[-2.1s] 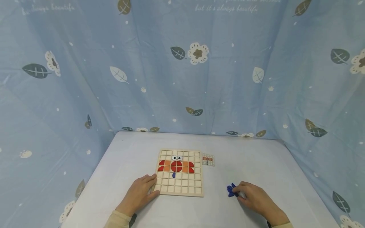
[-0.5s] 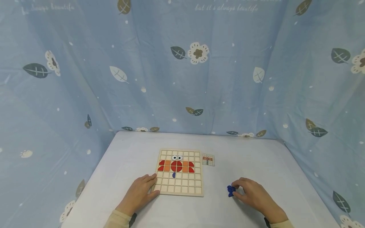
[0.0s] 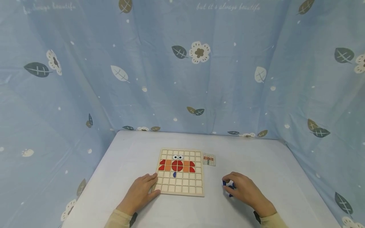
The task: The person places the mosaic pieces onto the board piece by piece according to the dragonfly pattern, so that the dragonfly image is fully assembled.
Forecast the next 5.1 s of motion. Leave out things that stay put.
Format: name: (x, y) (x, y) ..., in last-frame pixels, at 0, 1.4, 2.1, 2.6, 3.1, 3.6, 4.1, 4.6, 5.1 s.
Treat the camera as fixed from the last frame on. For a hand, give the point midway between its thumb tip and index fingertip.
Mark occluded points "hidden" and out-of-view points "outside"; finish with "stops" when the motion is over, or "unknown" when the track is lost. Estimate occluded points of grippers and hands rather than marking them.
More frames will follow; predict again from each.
blue semicircle mosaic piece: (224, 183) (194, 167) (181, 170) (179, 173) stops
right hand: (223, 187) (192, 171) (178, 175) (177, 178) (176, 178) (175, 177) (179, 173) (198, 165) (221, 168)

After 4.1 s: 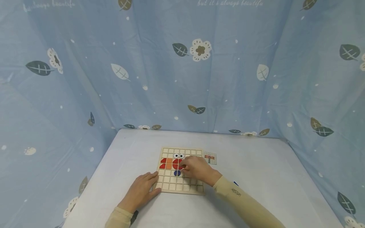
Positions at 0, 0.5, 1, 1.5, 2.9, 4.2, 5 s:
blue semicircle mosaic piece: (236, 183) (236, 183) (236, 183) (236, 183) (235, 183) (216, 175) (196, 178)
right hand: (180, 171) (199, 164) (222, 167) (234, 185) (235, 187) (217, 179) (195, 181)

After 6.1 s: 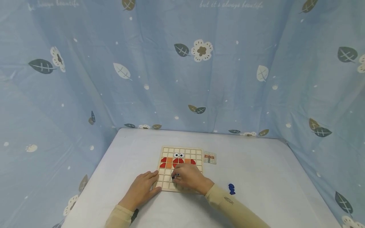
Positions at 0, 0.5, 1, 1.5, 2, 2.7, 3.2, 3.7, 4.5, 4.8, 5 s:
right hand: (171, 181) (171, 182) (171, 182) (173, 182) (172, 182) (195, 174) (222, 174) (231, 184) (230, 189) stops

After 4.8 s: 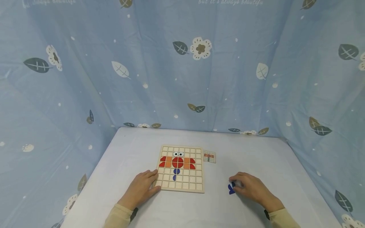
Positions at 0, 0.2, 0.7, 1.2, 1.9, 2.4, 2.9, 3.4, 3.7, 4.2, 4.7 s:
blue semicircle mosaic piece: (233, 184) (233, 184) (234, 184) (230, 180) (218, 174) (207, 170) (195, 172) (184, 177) (180, 177) stops
right hand: (232, 188) (232, 188) (232, 189) (228, 184) (217, 177) (205, 173) (192, 175) (181, 179) (176, 181) stops

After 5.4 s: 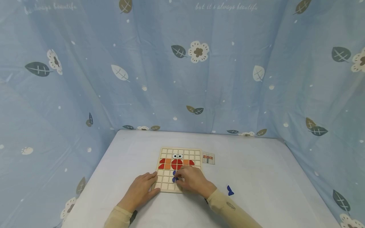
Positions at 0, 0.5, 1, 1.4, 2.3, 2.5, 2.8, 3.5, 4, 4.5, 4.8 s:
blue semicircle mosaic piece: (229, 188) (229, 188) (229, 188) (229, 188) (229, 185) (230, 186) (230, 186) (227, 184) (215, 175) (200, 172) (186, 176)
right hand: (175, 181) (191, 176) (218, 180) (227, 188) (229, 189) (229, 190) (229, 190) (228, 188) (215, 179) (199, 176) (185, 179)

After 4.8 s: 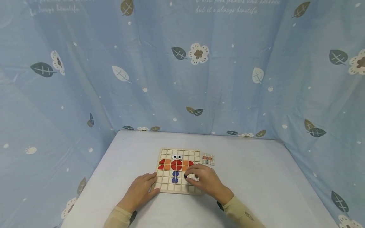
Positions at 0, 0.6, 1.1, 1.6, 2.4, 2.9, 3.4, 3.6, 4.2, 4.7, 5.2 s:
blue semicircle mosaic piece: (185, 176) (172, 183) (171, 187) stops
right hand: (184, 180) (170, 187) (169, 190) (169, 190) (170, 190) (170, 190) (174, 192) (180, 193) (217, 190) (228, 196) (228, 197)

